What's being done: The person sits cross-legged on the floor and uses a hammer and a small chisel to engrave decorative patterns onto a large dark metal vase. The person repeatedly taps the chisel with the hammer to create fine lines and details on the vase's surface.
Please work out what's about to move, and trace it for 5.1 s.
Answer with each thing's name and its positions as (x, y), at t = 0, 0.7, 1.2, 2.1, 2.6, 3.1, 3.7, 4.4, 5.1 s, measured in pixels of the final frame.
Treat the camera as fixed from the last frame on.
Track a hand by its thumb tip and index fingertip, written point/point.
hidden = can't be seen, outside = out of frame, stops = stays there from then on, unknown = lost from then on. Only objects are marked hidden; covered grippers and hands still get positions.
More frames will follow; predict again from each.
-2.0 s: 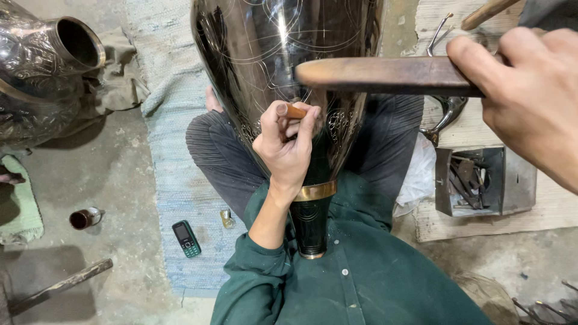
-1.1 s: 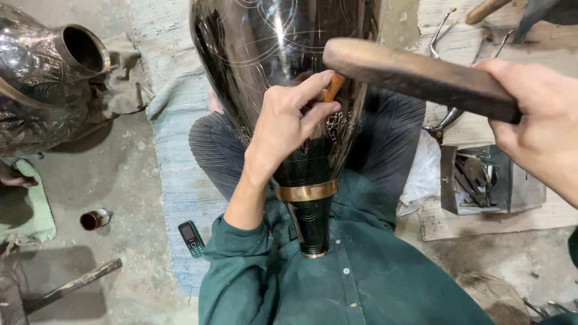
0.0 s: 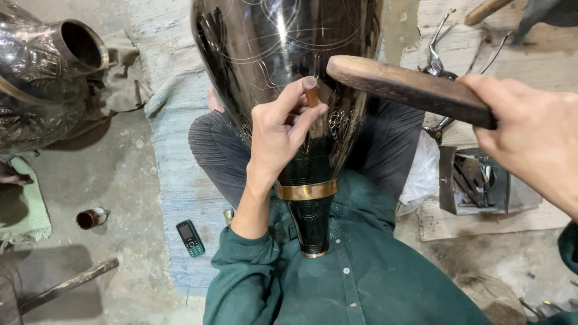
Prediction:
small orange-handled chisel: (312, 95) hidden hidden (319, 98) (320, 103) (305, 116) (290, 129) (326, 109) (370, 121)
flat wooden stick hammer: (415, 90) (389, 95) (376, 121) (410, 88) (408, 88) (373, 110) (364, 104) (414, 99) (423, 158)
left hand: (323, 106)/(313, 79) (310, 116)/(301, 107) (304, 128)/(294, 124) (326, 111)/(325, 78) (329, 114)/(321, 87) (311, 122)/(299, 125) (307, 124)/(293, 126) (336, 115)/(323, 110) (356, 134)/(383, 111)
right hand: (478, 112)/(462, 77) (477, 94)/(453, 57) (461, 104)/(435, 82) (467, 111)/(465, 82) (475, 109)/(464, 69) (473, 109)/(437, 73) (453, 107)/(433, 74) (483, 131)/(476, 85) (406, 179)/(425, 159)

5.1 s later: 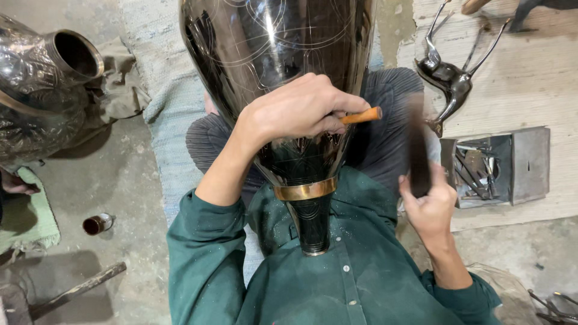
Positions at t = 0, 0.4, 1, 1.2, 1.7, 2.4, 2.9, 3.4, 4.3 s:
small orange-handled chisel: (359, 116) (352, 103) (312, 92) (312, 93) (313, 94) (309, 106) (310, 107) hidden hidden
flat wooden stick hammer: (418, 152) (463, 139) (401, 116) (403, 94) (414, 82) (411, 79) (397, 70) (344, 113) (332, 131)
left hand: (346, 130)/(372, 105) (343, 121)/(362, 93) (322, 109)/(313, 71) (320, 109)/(312, 75) (323, 107)/(313, 72) (316, 118)/(310, 91) (316, 119)/(310, 92) (299, 130)/(286, 128) (292, 137)/(288, 128)
right hand: (401, 174)/(420, 153) (402, 157)/(423, 141) (420, 147)/(430, 116) (440, 126)/(441, 97) (475, 103)/(464, 65) (457, 121)/(459, 78) (456, 117)/(441, 69) (448, 105)/(415, 80) (437, 98)/(402, 78)

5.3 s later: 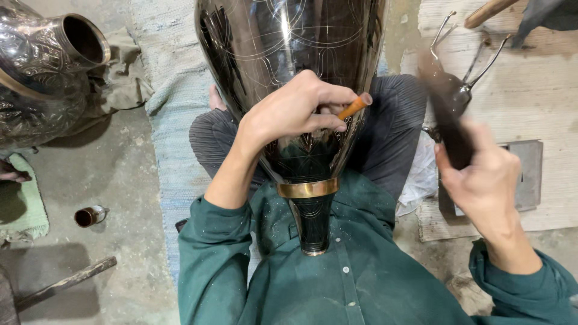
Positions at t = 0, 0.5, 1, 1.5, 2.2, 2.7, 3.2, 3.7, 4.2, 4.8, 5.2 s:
small orange-handled chisel: (353, 107) (345, 93) (344, 101) (335, 104) (342, 110) (331, 113) (327, 118) hidden hidden (315, 127) (334, 124)
flat wooden stick hammer: (446, 113) (407, 116) (477, 82) (406, 104) (414, 100) (406, 109) (423, 91) (369, 140) (374, 141) (407, 105) (467, 88)
left hand: (348, 128)/(360, 105) (345, 116)/(356, 75) (341, 119)/(352, 87) (337, 122)/(343, 91) (344, 125)/(355, 92) (333, 129)/(337, 99) (330, 130)/(329, 108) (308, 138)/(299, 140) (318, 139)/(306, 136) (325, 134)/(320, 116) (336, 135)/(341, 114)
right hand: (442, 144)/(452, 121) (431, 147)/(435, 120) (455, 124)/(473, 100) (443, 138)/(445, 108) (453, 134)/(461, 108) (446, 146)/(445, 112) (473, 135)/(465, 97) (447, 135)/(434, 101) (469, 124)/(439, 101) (473, 143)/(462, 97) (458, 138)/(474, 106)

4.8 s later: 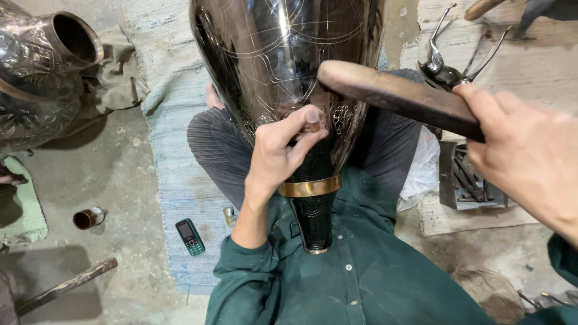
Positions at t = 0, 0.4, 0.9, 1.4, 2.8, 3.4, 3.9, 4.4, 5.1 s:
small orange-handled chisel: (312, 124) (332, 120) (346, 118) (236, 105) hidden (208, 54) (198, 59) (188, 64) (274, 36)
flat wooden stick hammer: (406, 99) (468, 82) (457, 114) (451, 98) (377, 175) (377, 175) (377, 175) (377, 175) (396, 162)
left hand: (323, 131)/(317, 113) (334, 132)/(338, 111) (341, 136)/(355, 108) (263, 105)/(252, 97) (220, 32)/(236, 27) (201, 42)/(214, 44) (208, 51)/(234, 50) (194, 63)/(197, 63) (295, 61)/(284, 20)
right hand: (474, 137)/(462, 91) (458, 132)/(475, 100) (454, 149)/(459, 123) (434, 142)/(454, 121) (377, 91)/(391, 64) (387, 85)/(370, 78) (387, 93)/(375, 79) (378, 116)/(385, 103) (390, 149)/(391, 132)

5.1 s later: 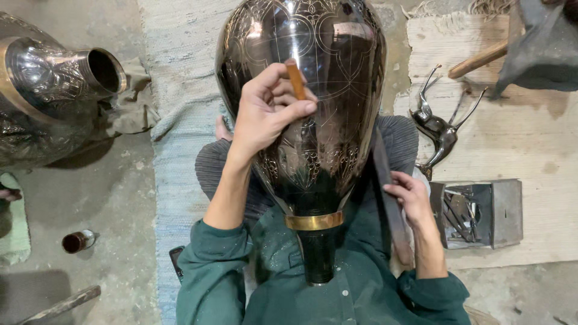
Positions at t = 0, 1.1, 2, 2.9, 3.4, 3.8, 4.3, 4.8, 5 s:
small orange-handled chisel: (296, 82) (362, 98) (369, 118) (323, 80) (311, 91) (307, 101) (297, 114) (296, 125) (298, 115)
flat wooden stick hammer: (390, 194) (466, 87) (445, 151) (440, 137) (418, 77) (394, 67) (363, 63) (389, 76) (384, 80)
left hand: (312, 103)/(305, 71) (355, 121)/(371, 87) (353, 132)/(380, 109) (336, 103)/(334, 67) (323, 106)/(311, 75) (321, 109)/(307, 87) (317, 112)/(303, 111) (316, 115)/(300, 105) (316, 119)/(302, 111)
right hand: (384, 182)/(384, 167) (444, 128)/(467, 108) (426, 170)/(445, 161) (420, 169)/(440, 143) (457, 114)/(454, 69) (456, 69)/(411, 31) (430, 70)/(388, 34) (435, 75)/(386, 51) (438, 81)/(388, 57)

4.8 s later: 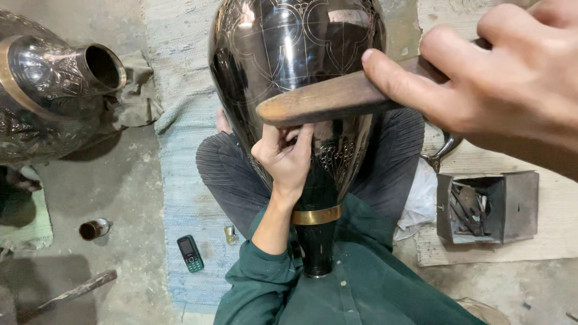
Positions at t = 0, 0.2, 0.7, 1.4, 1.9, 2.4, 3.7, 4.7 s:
small orange-handled chisel: (289, 127) (290, 117) (293, 89) (356, 100) (370, 115) (369, 121) (325, 90) (293, 119)
flat wooden stick hammer: (361, 92) (353, 99) (420, 73) (431, 110) (474, 130) (446, 150) (432, 130) (324, 83)
left hand: (310, 116)/(293, 107) (310, 121)/(295, 112) (310, 103)/(295, 80) (349, 120)/(365, 81) (356, 126)/(388, 104) (352, 135)/(385, 113) (336, 110)/(336, 76) (306, 116)/(290, 104)
right hand: (430, 79)/(375, 54) (433, 86)/(376, 61) (449, 119)/(452, 79) (448, 142)/(465, 108) (436, 154)/(466, 140) (426, 167)/(456, 148) (430, 160)/(451, 134) (417, 70)/(368, 36)

